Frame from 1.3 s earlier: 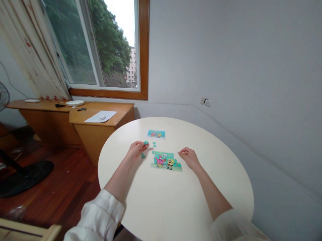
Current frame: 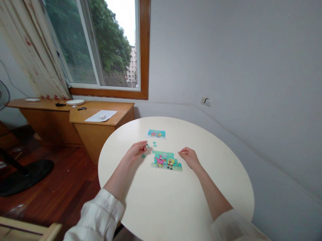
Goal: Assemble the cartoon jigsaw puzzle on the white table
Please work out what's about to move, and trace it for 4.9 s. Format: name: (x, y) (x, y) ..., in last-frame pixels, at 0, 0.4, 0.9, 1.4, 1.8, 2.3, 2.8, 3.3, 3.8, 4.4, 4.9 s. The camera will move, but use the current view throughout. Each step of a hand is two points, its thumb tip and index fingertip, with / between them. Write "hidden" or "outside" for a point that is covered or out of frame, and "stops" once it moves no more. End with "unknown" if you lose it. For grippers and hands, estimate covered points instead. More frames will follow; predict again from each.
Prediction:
teal jigsaw piece: (147, 146) (149, 146) (154, 147) (162, 153) (166, 156) (180, 151) (179, 155) (178, 157) stops
left hand: (147, 145)/(147, 143) (149, 146)/(150, 144) (153, 147)/(152, 147) (162, 154)/(159, 155) (165, 157)/(163, 158) (163, 155)/(161, 156) stops
right hand: (178, 152)/(181, 154) (178, 152)/(181, 154) (178, 152)/(181, 154) (170, 154)/(170, 154) (166, 157)/(165, 157) (180, 149)/(178, 148) (179, 155)/(178, 153) (179, 155)/(175, 155) (177, 154)/(173, 154) (176, 155)/(173, 153) (179, 155)/(175, 156)

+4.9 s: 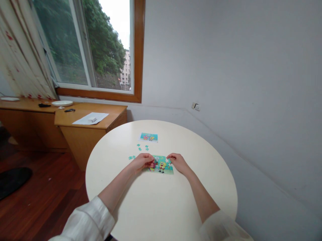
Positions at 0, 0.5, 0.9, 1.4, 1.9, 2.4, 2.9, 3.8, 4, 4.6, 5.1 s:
teal jigsaw piece: (169, 161) (169, 162) (171, 158) (171, 155) (170, 154) (167, 155) (167, 155) (154, 160) (146, 153) (145, 159) (145, 160)
left hand: (156, 159)/(153, 160) (156, 159)/(153, 160) (145, 149)/(144, 150) (134, 145)/(131, 147) (135, 146)/(132, 147) (140, 147)/(137, 148) (140, 148)/(137, 149) (156, 159)/(153, 161) (148, 155)/(146, 155) (144, 160)/(143, 159) (144, 160)/(144, 161)
right hand: (170, 159)/(167, 160) (171, 161)/(167, 162) (172, 157)/(169, 155) (171, 157)/(170, 154) (171, 156)/(170, 153) (165, 158)/(169, 156) (165, 158)/(170, 157) (155, 164)/(156, 160) (157, 162)/(157, 159) stops

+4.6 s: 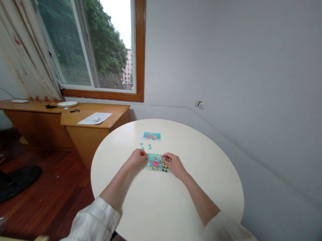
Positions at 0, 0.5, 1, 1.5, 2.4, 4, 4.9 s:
right hand: (162, 160)/(162, 159) (161, 161)/(161, 160) (161, 163)/(160, 162) (161, 163)/(160, 162) (161, 163)/(160, 162) (161, 163)/(161, 163) (171, 149)/(171, 151)

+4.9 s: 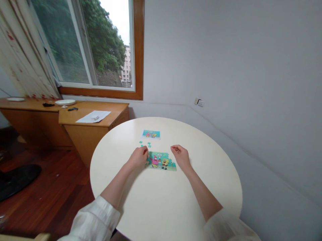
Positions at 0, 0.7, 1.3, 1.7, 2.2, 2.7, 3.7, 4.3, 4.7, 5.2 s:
left hand: (146, 152)/(148, 156) (146, 149)/(147, 153) (143, 145)/(145, 148) (138, 144)/(140, 146) (139, 147)/(140, 149) (133, 147)/(135, 148) (147, 161)/(148, 158) (136, 150)/(136, 150) (139, 157)/(137, 153) (138, 158)/(139, 156)
right hand: (170, 147)/(171, 149) (170, 147)/(171, 149) (170, 148)/(170, 150) (170, 149)/(170, 150) (168, 153)/(167, 154) (167, 154)/(166, 156) (162, 161)/(161, 159) stops

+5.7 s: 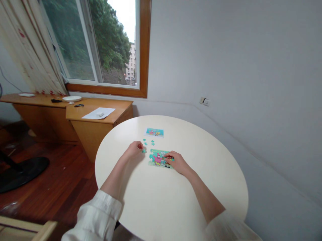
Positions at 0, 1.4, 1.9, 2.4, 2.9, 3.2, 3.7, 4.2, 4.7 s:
teal jigsaw piece: (144, 151) (175, 147) (174, 151) (173, 154) (173, 155) stops
left hand: (142, 150)/(144, 150) (157, 152)/(155, 152) (157, 154)/(156, 155) (158, 155)/(157, 157) (158, 155)/(157, 157) (158, 155)/(158, 157) (159, 155)/(158, 157) (154, 153)/(155, 153) (145, 143)/(147, 144)
right hand: (165, 159)/(163, 158) (174, 147)/(174, 147) (175, 151)/(172, 150) (174, 155)/(172, 155) (174, 155)/(172, 156) (174, 155)/(172, 156) (174, 156)/(172, 156) (176, 152)/(174, 152) (176, 152)/(175, 153)

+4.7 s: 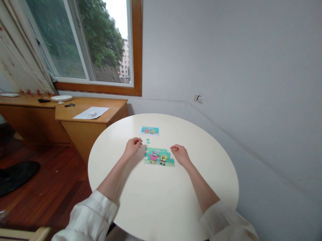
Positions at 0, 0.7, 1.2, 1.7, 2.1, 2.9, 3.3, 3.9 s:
teal jigsaw piece: (131, 151) (131, 151) (132, 150) (140, 149) (148, 148) (153, 150) (157, 153) (168, 148)
left hand: (141, 142)/(142, 143) (131, 145)/(133, 146) (133, 151)/(132, 151) unknown
right hand: (172, 149)/(170, 150) (172, 150)/(170, 151) (171, 151)/(169, 152) (171, 151)/(169, 152) (171, 150)/(169, 151) (167, 149)/(165, 150) (160, 155)/(157, 152) (167, 149)/(166, 149)

